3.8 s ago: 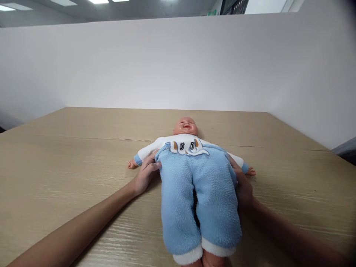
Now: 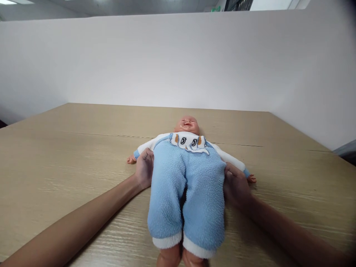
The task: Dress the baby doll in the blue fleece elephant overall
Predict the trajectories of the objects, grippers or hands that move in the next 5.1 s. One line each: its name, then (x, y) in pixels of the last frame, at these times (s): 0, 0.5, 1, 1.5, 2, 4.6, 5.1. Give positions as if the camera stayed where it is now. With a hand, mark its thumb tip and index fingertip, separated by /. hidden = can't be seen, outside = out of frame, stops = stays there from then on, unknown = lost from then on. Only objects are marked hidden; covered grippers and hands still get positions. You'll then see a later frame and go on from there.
baby doll in white shirt: (188, 139) (186, 142) (183, 142) (185, 150) (184, 146) stops
left hand: (155, 154)/(157, 151) (158, 145)/(160, 147) (157, 142)/(156, 143) (155, 143)/(157, 144) (149, 153)/(151, 151) (175, 133)/(171, 138) (169, 142)/(171, 141)
right hand: (217, 163)/(219, 171) (217, 160)/(209, 157) (190, 126)/(192, 130) (149, 141)/(150, 144) (168, 135)/(159, 132) (178, 139)/(182, 142) (182, 134)/(183, 137)

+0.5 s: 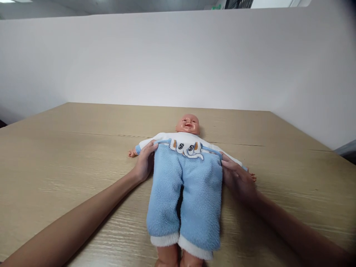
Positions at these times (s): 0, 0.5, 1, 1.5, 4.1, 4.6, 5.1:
baby doll in white shirt: (187, 142) (184, 142) (186, 149) (185, 146) (187, 146) (186, 144) (188, 142)
left hand: (159, 145)/(161, 147) (158, 142)/(157, 143) (156, 143)/(158, 144) (150, 153)/(152, 151) (176, 132)/(172, 138) (170, 142)/(171, 140) (174, 134)/(179, 122)
right hand: (219, 160)/(211, 157) (191, 126)/(193, 130) (150, 141)/(151, 144) (169, 134)/(160, 132) (179, 139)/(183, 142) (183, 134)/(184, 136) (215, 151)/(217, 142)

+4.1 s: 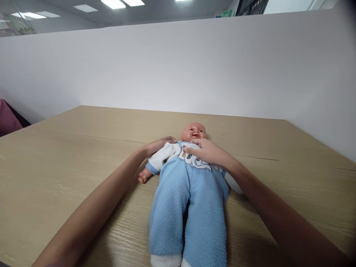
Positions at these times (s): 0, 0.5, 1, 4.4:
left hand: (180, 142)/(177, 146) (175, 151)/(176, 149) (178, 144)/(184, 131) (205, 152)/(208, 149)
right hand: (183, 149)/(188, 151) (188, 144)/(189, 146) (222, 165)/(224, 154) unknown

